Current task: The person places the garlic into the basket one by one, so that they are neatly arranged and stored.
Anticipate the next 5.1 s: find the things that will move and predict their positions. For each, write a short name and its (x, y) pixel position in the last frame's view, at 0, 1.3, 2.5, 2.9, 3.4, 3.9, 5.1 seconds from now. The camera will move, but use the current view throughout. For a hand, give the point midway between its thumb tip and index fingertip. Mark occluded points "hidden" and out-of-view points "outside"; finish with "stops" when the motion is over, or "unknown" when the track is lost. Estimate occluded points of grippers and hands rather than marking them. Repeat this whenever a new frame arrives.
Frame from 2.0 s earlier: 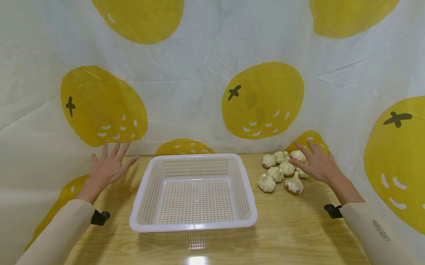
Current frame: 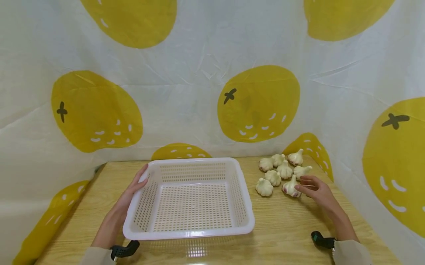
white garlic bulb: (291, 188) (292, 188) (294, 185) (294, 181) (292, 180) (286, 180) (279, 176)
right hand: (304, 182) (300, 185) (299, 181) (298, 178) (294, 176) (289, 176) (286, 171)

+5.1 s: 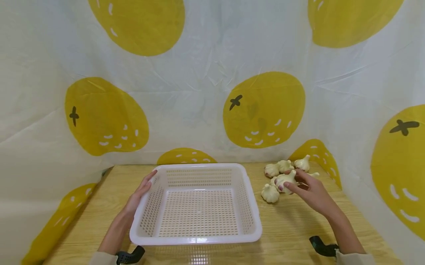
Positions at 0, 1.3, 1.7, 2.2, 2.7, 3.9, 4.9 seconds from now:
white garlic bulb: (286, 183) (264, 173) (260, 171) (252, 168) (243, 168) (227, 167) (210, 168)
right hand: (292, 178) (268, 172) (263, 169) (255, 167) (246, 167) (228, 165) (211, 169)

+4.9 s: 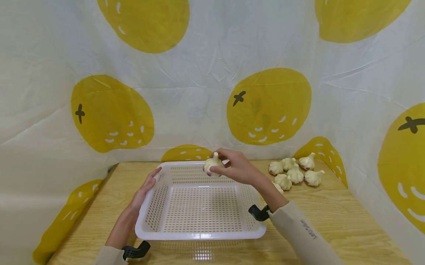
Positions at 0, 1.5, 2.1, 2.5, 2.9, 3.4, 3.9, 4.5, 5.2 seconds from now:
white garlic bulb: (213, 166) (193, 173) (188, 176) (186, 176) (184, 178) (182, 179) (181, 181) (178, 185) (177, 189)
right hand: (214, 166) (194, 174) (187, 176) (185, 176) (182, 177) (181, 179) (181, 181) (178, 184) (179, 188)

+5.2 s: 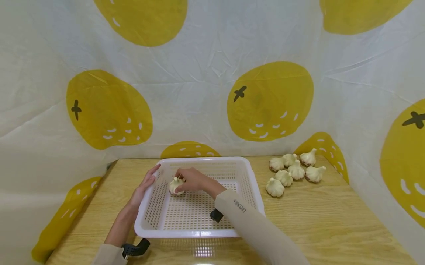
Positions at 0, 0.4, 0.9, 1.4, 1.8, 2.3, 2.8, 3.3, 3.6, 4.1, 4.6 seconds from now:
right hand: (178, 186) (178, 187) (179, 185) (179, 186) (180, 186) (179, 187) (181, 183) (184, 175) (184, 173) (192, 168) (217, 160)

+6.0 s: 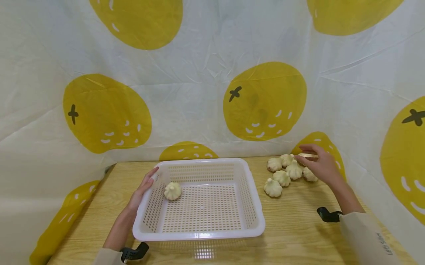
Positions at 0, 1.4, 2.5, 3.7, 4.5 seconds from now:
white garlic bulb: (310, 174) (311, 173) (313, 172) (308, 158) (291, 155)
right hand: (303, 152) (316, 168) (316, 170) (311, 156) (293, 154)

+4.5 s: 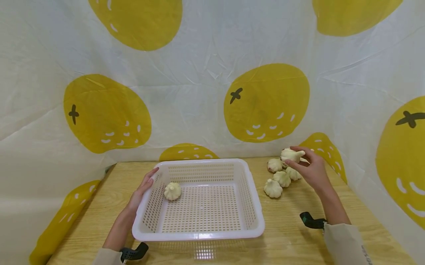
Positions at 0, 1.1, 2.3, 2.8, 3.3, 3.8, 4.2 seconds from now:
white garlic bulb: (291, 156) (279, 158) (269, 162) (263, 165) (259, 168) (255, 170) (251, 173)
right hand: (293, 155) (283, 157) (272, 161) (266, 164) (262, 167) (257, 170) (254, 172)

